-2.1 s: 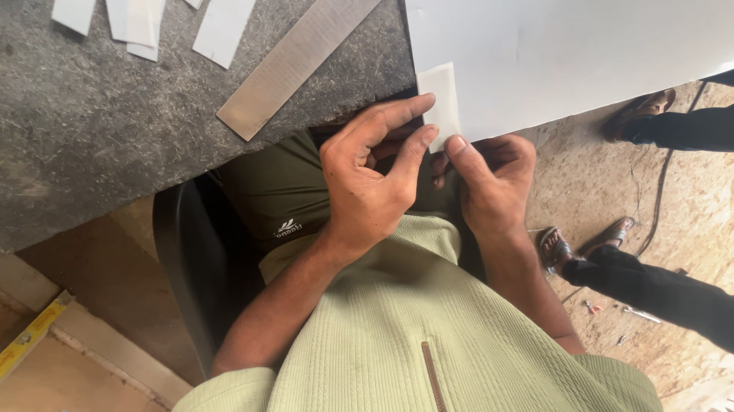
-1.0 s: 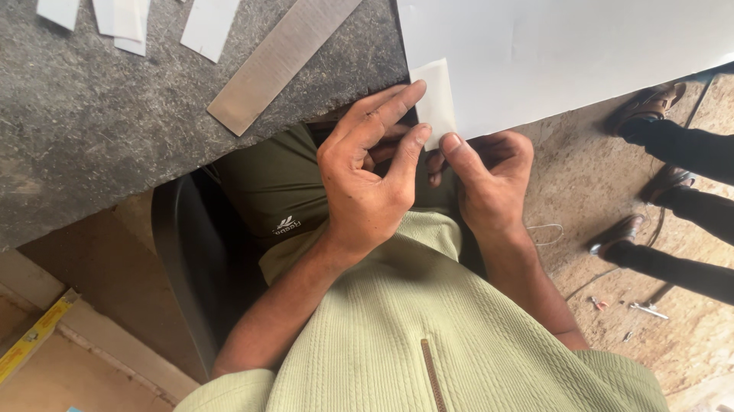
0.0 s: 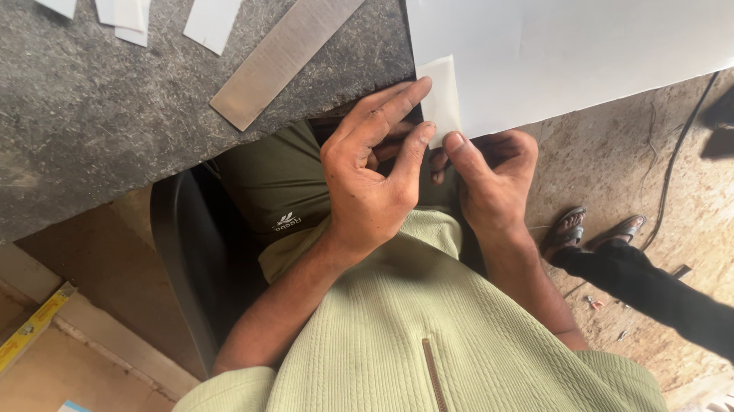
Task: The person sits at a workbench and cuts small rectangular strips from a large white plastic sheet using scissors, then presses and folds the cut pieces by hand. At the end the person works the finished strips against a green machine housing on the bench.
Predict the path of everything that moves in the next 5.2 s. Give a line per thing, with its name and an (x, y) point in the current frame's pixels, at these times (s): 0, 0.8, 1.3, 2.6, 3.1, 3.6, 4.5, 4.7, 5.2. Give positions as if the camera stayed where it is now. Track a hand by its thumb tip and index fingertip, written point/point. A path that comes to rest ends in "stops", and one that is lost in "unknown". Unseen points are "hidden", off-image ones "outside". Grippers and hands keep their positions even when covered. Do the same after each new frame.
large white plastic sheet: (562, 53) (563, 51) (564, 50) (573, 36) (578, 36) (566, 40) (539, 80) stops
red-handled scissors: hidden hidden hidden hidden hidden hidden (481, 215) (472, 205) (466, 193)

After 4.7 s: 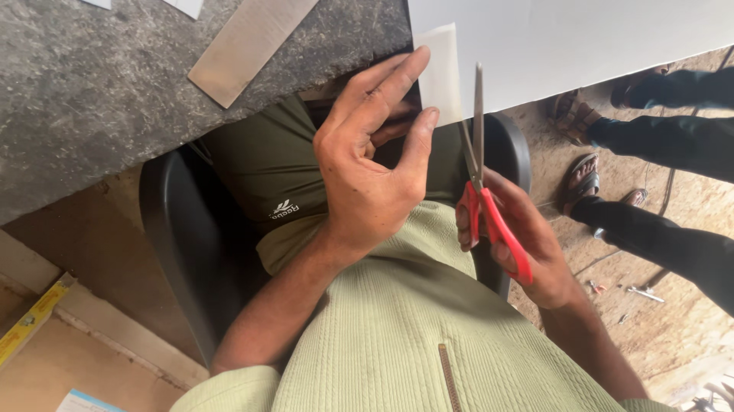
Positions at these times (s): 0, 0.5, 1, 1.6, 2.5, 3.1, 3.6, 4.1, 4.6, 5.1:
large white plastic sheet: (556, 44) (551, 44) (549, 46) (547, 48) (548, 41) (541, 69) (546, 90) (545, 89) (555, 89) (572, 70)
red-handled scissors: (478, 189) (472, 175) (469, 173) (469, 172) (466, 171) (461, 184) (460, 183) (458, 182) (478, 214) (627, 151)
small white rectangular strip: (439, 74) (439, 75) (440, 74) (439, 75) (435, 75) (432, 93) (435, 111) (434, 111) (426, 119) (413, 133)
left hand: (432, 115)/(422, 63) (433, 115)/(423, 65) (433, 117)/(422, 66) (432, 117)/(422, 65) (431, 116)/(420, 65) (428, 130)/(418, 81) (427, 143)/(420, 96) (428, 145)/(420, 99) (419, 150)/(407, 93) (405, 161)/(382, 89)
right hand: (496, 248)/(480, 171) (483, 239)/(478, 162) (477, 235)/(476, 164) (470, 236)/(473, 168) (469, 233)/(470, 165) (466, 243)/(464, 174) (466, 246)/(463, 174) (459, 241)/(461, 175) (500, 264)/(483, 195) (630, 206)/(586, 158)

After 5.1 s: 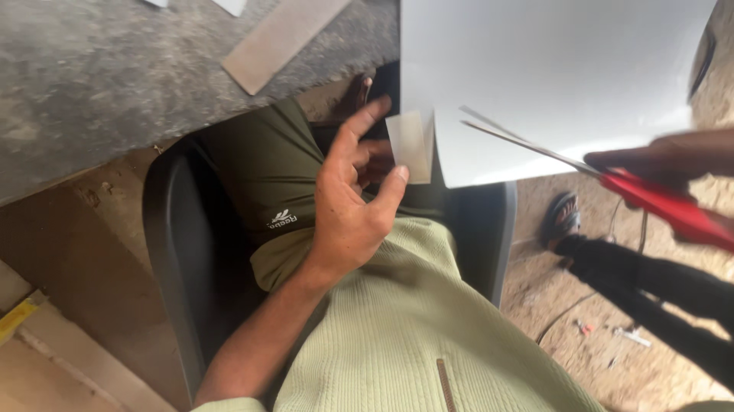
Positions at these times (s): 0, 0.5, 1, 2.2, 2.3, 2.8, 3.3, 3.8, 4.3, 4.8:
large white plastic sheet: (550, 82) (516, 58) (506, 69) (480, 73) (478, 71) (507, 70) outside outside stops
red-handled scissors: (602, 176) (532, 136) (504, 142) (473, 148) (471, 148) outside outside hidden hidden hidden
small white rectangular strip: (411, 147) (411, 160) (383, 174) (368, 184) (367, 184) (324, 167) (320, 91) (347, 65) (351, 79) (355, 81)
small white rectangular strip: hidden hidden hidden (366, 158) (365, 157) (342, 157) (293, 85) (318, 64) hidden hidden
left hand: (403, 172)/(384, 106) (397, 180)/(370, 115) (369, 193)/(338, 117) (355, 199)/(336, 122) (355, 197)/(338, 123) (321, 187)/(311, 134) (309, 123)/(302, 73) (329, 102)/(319, 56) (342, 71)/(345, 66) (333, 72)/(346, 75)
right hand: (608, 225)/(566, 183) (601, 141)/(548, 126) (584, 134)/(526, 127) (545, 141)/(493, 132) (549, 144)/(495, 130) (600, 15)/outside outside (364, 109)/(373, 93) (390, 107)/(390, 106) (397, 110)/(398, 109)

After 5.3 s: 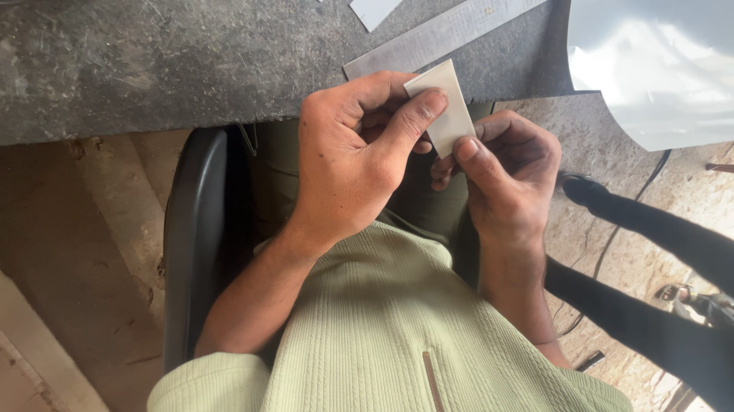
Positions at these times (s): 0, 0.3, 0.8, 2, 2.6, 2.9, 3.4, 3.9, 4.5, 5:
small white rectangular strip: (442, 108) (442, 107) (439, 111) (440, 112) (434, 113) (424, 123) (295, 61) (276, 23) stops
small white rectangular strip: hidden hidden hidden hidden hidden hidden (446, 97) (463, 77) (439, 76) (430, 118)
left hand: (437, 99)/(442, 103) (435, 96)/(443, 100) (430, 98)/(437, 106) (432, 100)/(440, 104) (419, 114)/(427, 83) (407, 133)/(414, 104) (266, 59)/(257, 23) (440, 100)/(433, 42) (467, 118)/(498, 32) (417, 128)/(428, 108)
right hand: (466, 144)/(465, 145) (466, 144)/(466, 153) (460, 155)/(457, 154) (460, 153)/(462, 156) (476, 139)/(470, 138) (464, 124)/(469, 116) (473, 118)/(488, 101) (463, 126)/(463, 115) (530, 88)/(512, 73) (495, 125)/(491, 103)

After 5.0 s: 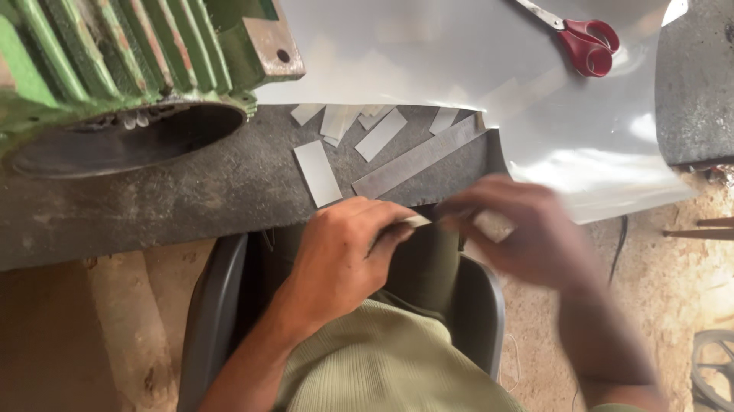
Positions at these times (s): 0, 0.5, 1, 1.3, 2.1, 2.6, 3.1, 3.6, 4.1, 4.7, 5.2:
large white plastic sheet: (528, 74) (528, 74) (528, 74) (528, 74) (528, 74) (528, 74) (528, 74) (528, 74) (528, 74) (528, 74) (488, 56)
red-handled scissors: (568, 31) (564, 37) (489, 240) (446, 259) (438, 260) (435, 262) (435, 263) (438, 266) (440, 267) (600, 195) (568, 36)
small white rectangular strip: (415, 221) (366, 230) (409, 207) (421, 200) (403, 203) (401, 202) (399, 204) (400, 207) (398, 208) (352, 190) (329, 181)
left hand: (407, 228)/(413, 214) (378, 233)/(384, 224) (417, 211)/(404, 212) (419, 205)/(409, 214) (416, 209)/(407, 205) (412, 208)/(408, 206) (412, 208)/(407, 204) (412, 210)/(408, 201) (416, 213)/(414, 204) (366, 189)/(364, 183) (335, 181)/(331, 173)
right hand: (463, 220)/(457, 205) (597, 59)/(598, 23) (522, 306)/(530, 231) (490, 324)/(455, 252) (463, 323)/(449, 261) (454, 323)/(447, 261) (455, 324)/(444, 261) (456, 324)/(444, 264) (450, 318)/(440, 272) (580, 202)/(605, 161) (580, 49)/(573, 20)

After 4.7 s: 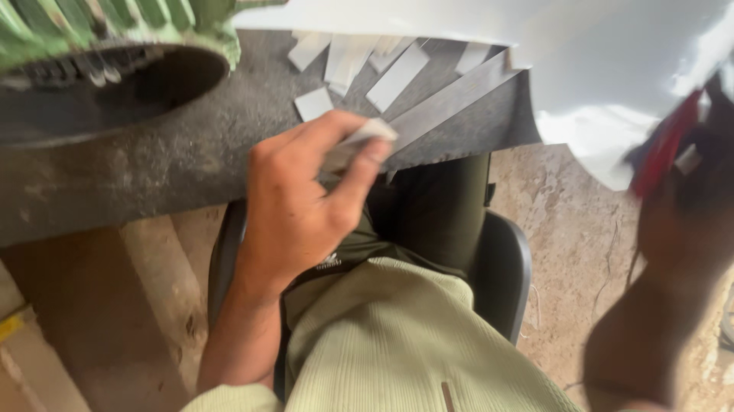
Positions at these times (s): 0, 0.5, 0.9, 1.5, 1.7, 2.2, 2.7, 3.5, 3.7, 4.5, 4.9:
large white plastic sheet: (608, 63) outside outside outside stops
red-handled scissors: (671, 137) outside outside outside outside outside outside outside outside hidden hidden
small white rectangular strip: (365, 142) (339, 133) hidden hidden hidden (356, 129) (385, 152) (349, 108) (349, 111) (393, 99) (383, 134)
pile of narrow white strips: (358, 59) (358, 59) (358, 59) (358, 59) (358, 59) (358, 59) (358, 59) outside outside outside outside
left hand: (382, 140)/(379, 133) (346, 132)/(341, 122) (357, 117)/(348, 113) (338, 196)/(333, 189) (344, 174)/(339, 168) (357, 144)/(350, 135) (385, 175)/(384, 154) (349, 118)/(341, 114) (349, 119)/(340, 114) (436, 157)/(375, 68) (375, 123)/(355, 88)
right hand: (642, 147)/(681, 92) outside outside (459, 111)/(461, 82) (486, 92)/(490, 60) (496, 62)/(510, 12) (485, 89)/(512, 3) (420, 30)/(407, 32) (421, 39)/(406, 9) (412, 101)/(409, 82) (423, 103)/(425, 85)

